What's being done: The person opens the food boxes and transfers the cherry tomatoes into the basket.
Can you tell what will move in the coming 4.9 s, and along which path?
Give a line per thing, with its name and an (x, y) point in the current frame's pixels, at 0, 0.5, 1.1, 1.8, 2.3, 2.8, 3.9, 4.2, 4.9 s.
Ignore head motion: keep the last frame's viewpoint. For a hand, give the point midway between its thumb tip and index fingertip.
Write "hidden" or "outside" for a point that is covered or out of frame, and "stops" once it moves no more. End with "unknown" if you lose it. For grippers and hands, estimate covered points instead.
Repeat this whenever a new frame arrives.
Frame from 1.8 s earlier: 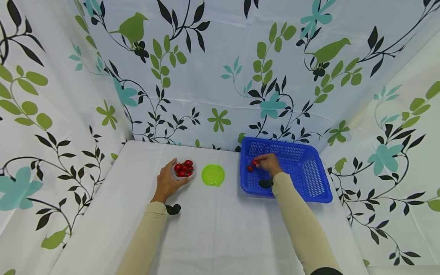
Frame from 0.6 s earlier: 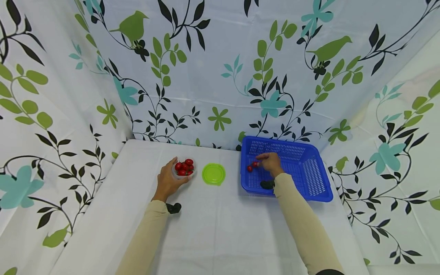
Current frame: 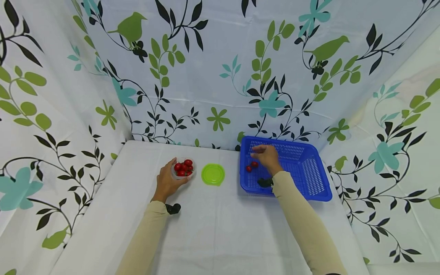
right hand: (249, 152) (237, 146) (220, 149) (203, 158) (194, 164) (187, 167) (183, 171) (183, 170) (190, 160)

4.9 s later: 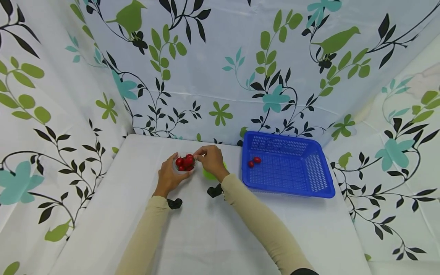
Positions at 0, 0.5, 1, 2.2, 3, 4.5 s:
red cherry tomato: (189, 161) (203, 152) (224, 149) (261, 153) (268, 162) hidden
right hand: (191, 156) (205, 148) (227, 145) (264, 151) (269, 159) (233, 145)

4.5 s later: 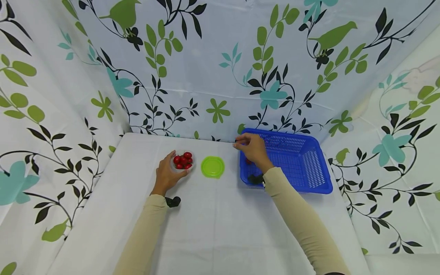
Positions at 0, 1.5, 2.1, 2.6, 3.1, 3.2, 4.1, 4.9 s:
red cherry tomato: hidden hidden (187, 159) (186, 159) (186, 156) (187, 156) (193, 152) (211, 143)
right hand: (231, 143) (183, 158) (180, 160) (180, 160) (183, 157) (183, 156) (189, 152) (208, 143)

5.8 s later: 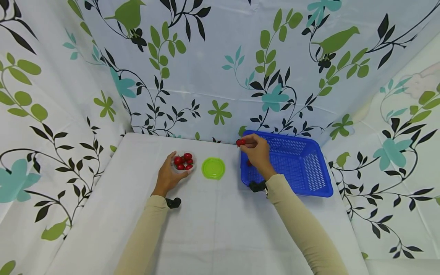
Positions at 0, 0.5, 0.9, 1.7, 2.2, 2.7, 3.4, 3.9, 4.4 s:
red cherry tomato: (241, 142) (253, 144) (260, 146) (264, 151) (264, 155) (265, 159) stops
right hand: (238, 142) (250, 145) (258, 147) (261, 152) (262, 156) (263, 159) (265, 154) (252, 144) (224, 144)

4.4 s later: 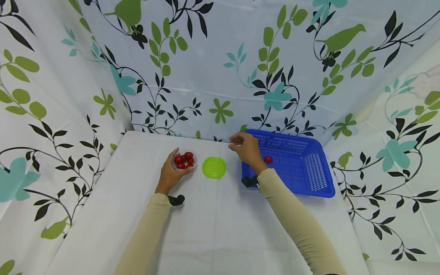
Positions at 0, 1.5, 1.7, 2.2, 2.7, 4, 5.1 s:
red cherry tomato: hidden (178, 161) (178, 160) (178, 160) (181, 158) (205, 145) (238, 144)
right hand: (226, 143) (178, 156) (177, 157) (173, 160) (177, 157) (203, 145) (235, 143)

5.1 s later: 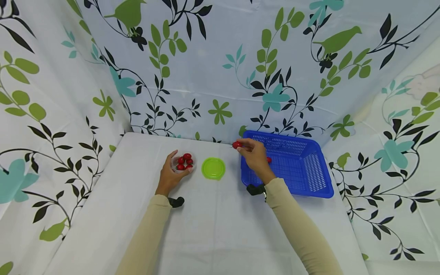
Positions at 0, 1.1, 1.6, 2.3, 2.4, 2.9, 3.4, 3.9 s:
red cherry tomato: (236, 144) (261, 148) (268, 152) (271, 160) stops
right hand: (234, 144) (258, 149) (266, 153) (268, 160) stops

